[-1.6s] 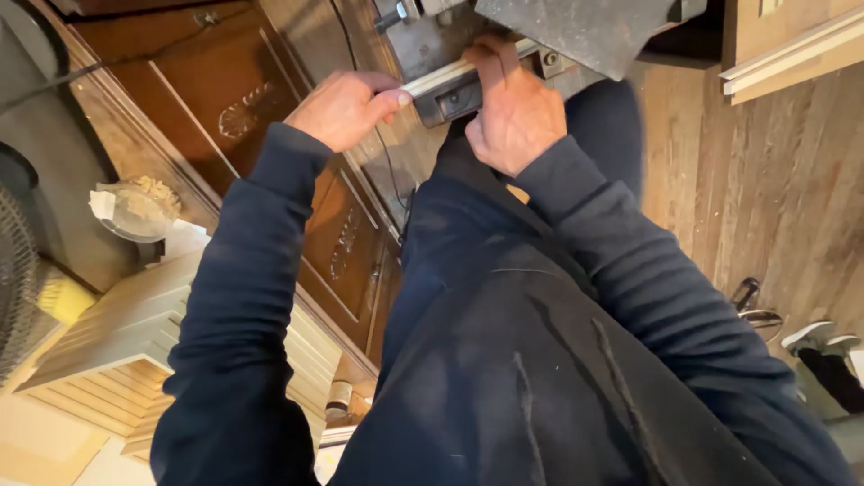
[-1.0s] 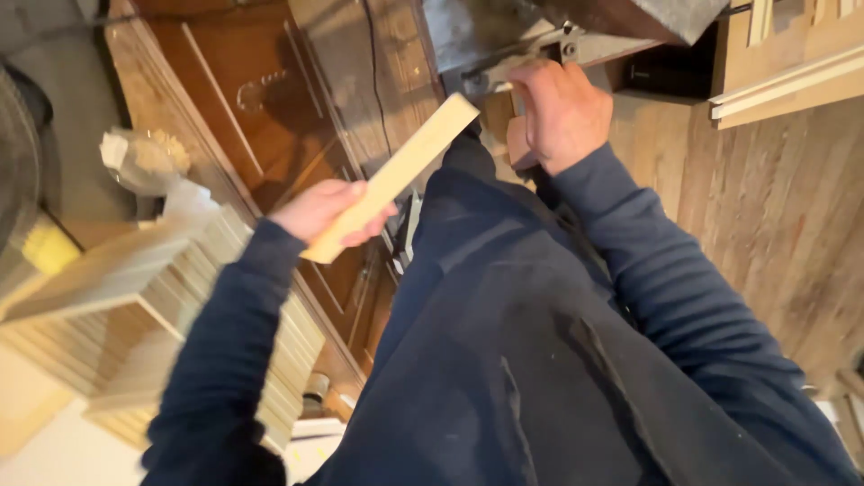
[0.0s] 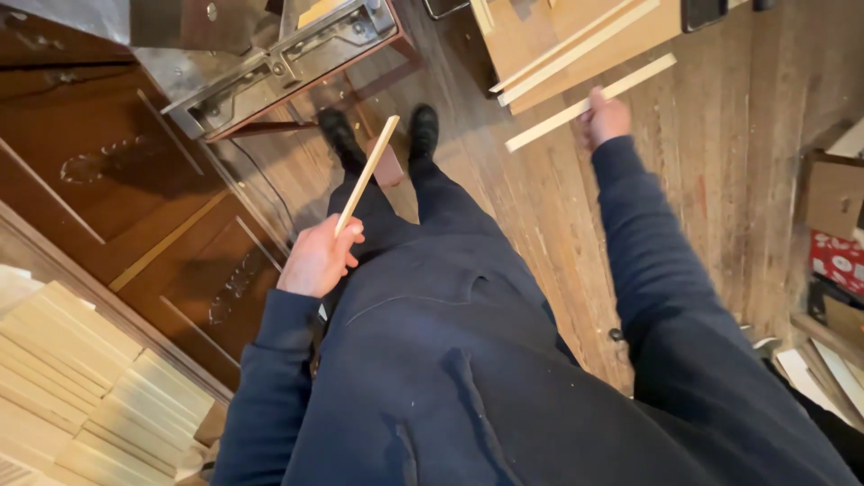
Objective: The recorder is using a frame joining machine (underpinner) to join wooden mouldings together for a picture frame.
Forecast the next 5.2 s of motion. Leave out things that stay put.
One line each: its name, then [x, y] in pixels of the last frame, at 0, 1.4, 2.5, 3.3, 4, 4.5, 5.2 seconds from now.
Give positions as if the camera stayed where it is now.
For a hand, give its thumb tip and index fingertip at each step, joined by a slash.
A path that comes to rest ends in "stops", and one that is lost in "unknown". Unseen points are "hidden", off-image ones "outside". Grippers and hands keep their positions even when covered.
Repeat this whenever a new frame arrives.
short wooden moulding strip: [365, 178] [381, 185] outside outside outside outside outside
left hand: [355, 225]/[358, 226] [371, 227]/[360, 231] [471, 10]/outside [456, 24]/[450, 3] [468, 28]/[456, 8] [454, 24]/[443, 4] [417, 33]/[410, 1]
right hand: [597, 85]/[591, 109] outside outside outside outside outside outside

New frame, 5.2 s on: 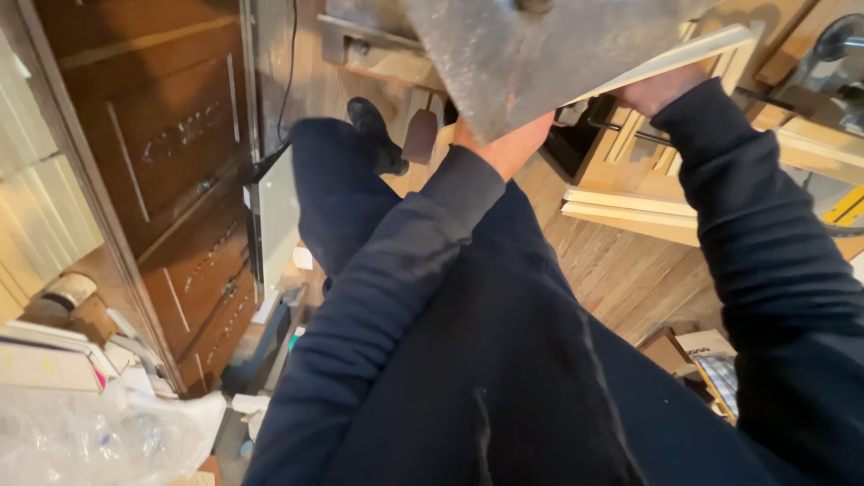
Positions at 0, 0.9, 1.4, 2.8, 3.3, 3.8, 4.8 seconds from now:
short wooden moulding strip: [610, 85] [610, 80] [605, 88] [593, 89] [593, 88] [589, 79] [383, 216]
left hand: [505, 77]/[522, 50] [546, 93]/[547, 72] [542, 100]/[547, 82] [540, 98]/[544, 72] [540, 96]/[540, 77] [539, 93]/[537, 72] [349, 203]/[341, 199]
right hand: [598, 79]/[587, 53] [602, 76]/[592, 55] [591, 85]/[604, 82] [579, 84]/[613, 65] [576, 83]/[598, 56] [575, 73]/[613, 49] [491, 211]/[510, 192]

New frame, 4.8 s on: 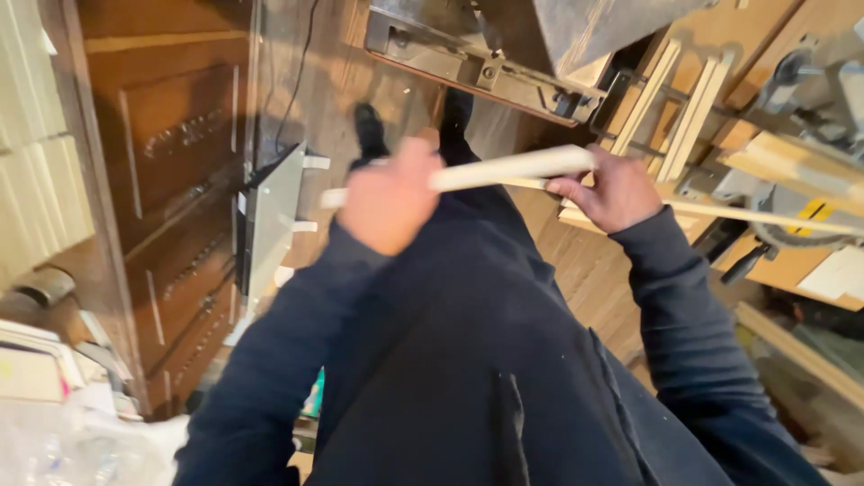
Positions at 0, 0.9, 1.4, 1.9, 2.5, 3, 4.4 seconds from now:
short wooden moulding strip: [459, 178] [250, 86] [309, 108] [310, 120] [324, 148] [312, 121] outside
long wooden moulding strip: [682, 205] [483, 191] [487, 209] [481, 207] [472, 217] [467, 223] [548, 70]
small white pen: hidden hidden hidden hidden hidden [414, 160] [619, 104]
left hand: [426, 164]/[419, 159] [258, 161]/[231, 115] [248, 141]/[245, 127] [269, 169]/[257, 139] [267, 176]/[267, 157] [272, 177]/[273, 154] outside
right hand: [557, 183]/[573, 167] [394, 150]/[416, 151] [388, 162]/[410, 168] [383, 168]/[410, 174] [385, 172]/[412, 184] [384, 169]/[412, 199] [601, 94]/[608, 90]

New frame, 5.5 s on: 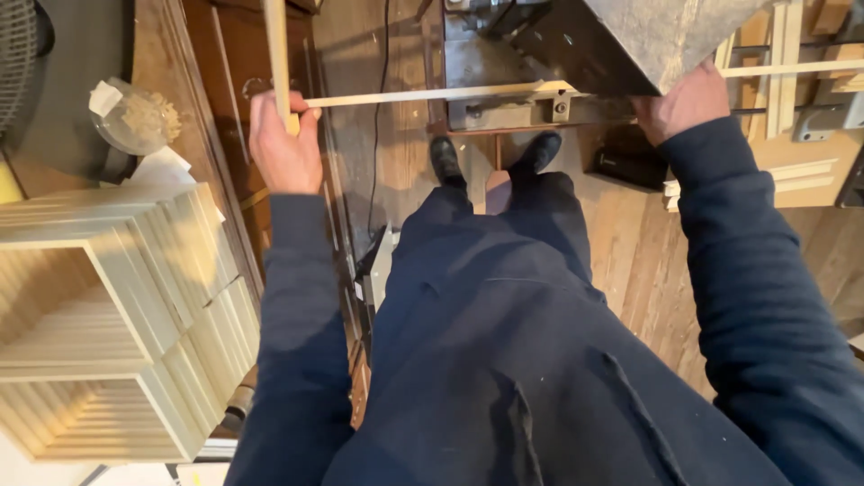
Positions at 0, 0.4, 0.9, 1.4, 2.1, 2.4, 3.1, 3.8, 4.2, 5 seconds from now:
short wooden moulding strip: [278, 54] [396, 145] [433, 225] [395, 117] [399, 87] [386, 85] [360, 92] [354, 94] [357, 92] [375, 94]
long wooden moulding strip: [587, 85] [564, 84] [526, 80] [526, 80] [533, 74] [511, 73] [483, 89] stops
small white pen: [653, 101] [636, 96] [478, 235] [467, 134] [466, 95] [275, 150] [310, 121] [292, 112] [293, 109] hidden
left hand: [315, 112]/[298, 113] [413, 199]/[416, 190] [427, 246]/[422, 237] [230, 124]/[235, 115] [307, 97]/[300, 86] [228, 133]/[255, 124] [286, 111]/[279, 93] [292, 103]/[290, 102] [297, 101]/[291, 99] [294, 104]/[293, 116]
right hand: [636, 86]/[638, 56] [635, 92]/[631, 65] [475, 226]/[460, 205] [475, 117]/[450, 96] [468, 92]/[454, 75] [465, 98]/[446, 75] [444, 109]/[420, 89] [428, 111]/[408, 90] [432, 114]/[407, 88] [443, 109]/[430, 88]

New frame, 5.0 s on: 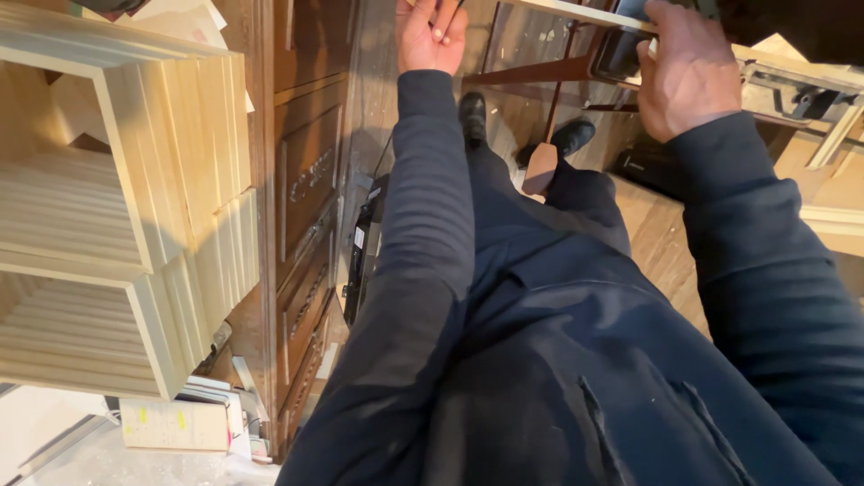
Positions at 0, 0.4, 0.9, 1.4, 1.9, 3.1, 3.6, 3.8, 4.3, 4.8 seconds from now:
short wooden moulding strip: [560, 9] [555, 9] [544, 5] [543, 3] outside outside outside outside [566, 1] [568, 1]
long wooden moulding strip: [715, 47] [708, 42] [699, 40] [697, 40] [738, 33] [764, 35] [754, 39] [756, 40] [730, 55] [721, 57]
small white pen: hidden hidden outside outside [489, 139] [696, 36] [722, 90] [783, 100] outside outside
left hand: outside/[419, 6] outside outside outside [498, 135]/[506, 130] outside [651, 12]/outside [644, 16]/[651, 1] [647, 21]/[652, 5] [651, 27]/[652, 9]
right hand: [652, 54]/[655, 21] [653, 53]/[652, 14] [655, 55]/[654, 21] [652, 56]/[651, 22] [656, 49]/[657, 15] [696, 52]/[699, 11] [722, 82]/[740, 35] [786, 129]/[775, 119] outside outside

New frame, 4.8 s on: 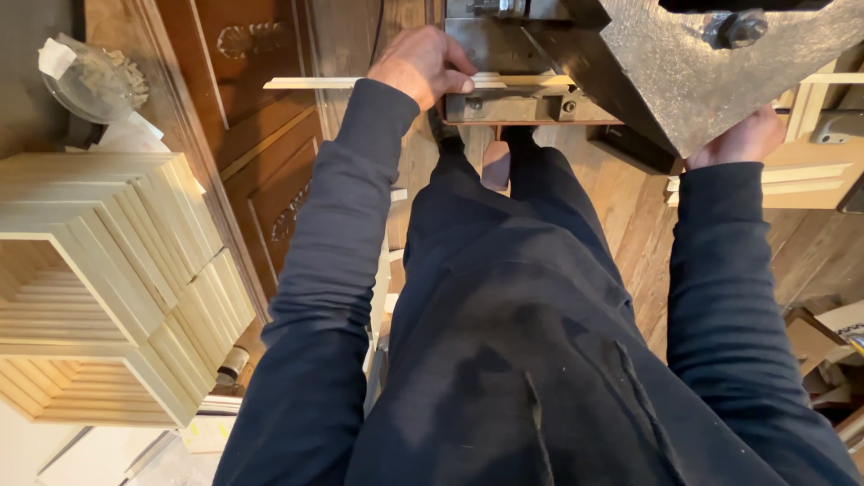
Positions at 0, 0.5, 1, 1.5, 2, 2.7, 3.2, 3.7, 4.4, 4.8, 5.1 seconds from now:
short wooden moulding strip: [383, 82] [390, 80] [405, 83] [428, 80] [433, 81] stops
long wooden moulding strip: [567, 81] [573, 79] [582, 81] [600, 79] [601, 80] [620, 79] [625, 77] [634, 80] [647, 76] stops
small white pen: [767, 106] [768, 103] [734, 119] [755, 118] [754, 118] [731, 111] [731, 112] [729, 127] hidden hidden hidden
left hand: [467, 85]/[468, 66] [474, 80]/[477, 63] [486, 84]/[490, 68] [512, 83]/[512, 66] [518, 82]/[521, 65] stops
right hand: [760, 87]/[743, 59] [753, 85]/[739, 53] [779, 81]/[753, 80] [808, 80]/[772, 70] [810, 84]/[777, 69] [786, 68]/[747, 67] [791, 70]/[749, 68] [730, 134]/[730, 118] [673, 83]/[668, 63] [666, 90]/[667, 68] [663, 90]/[659, 71]

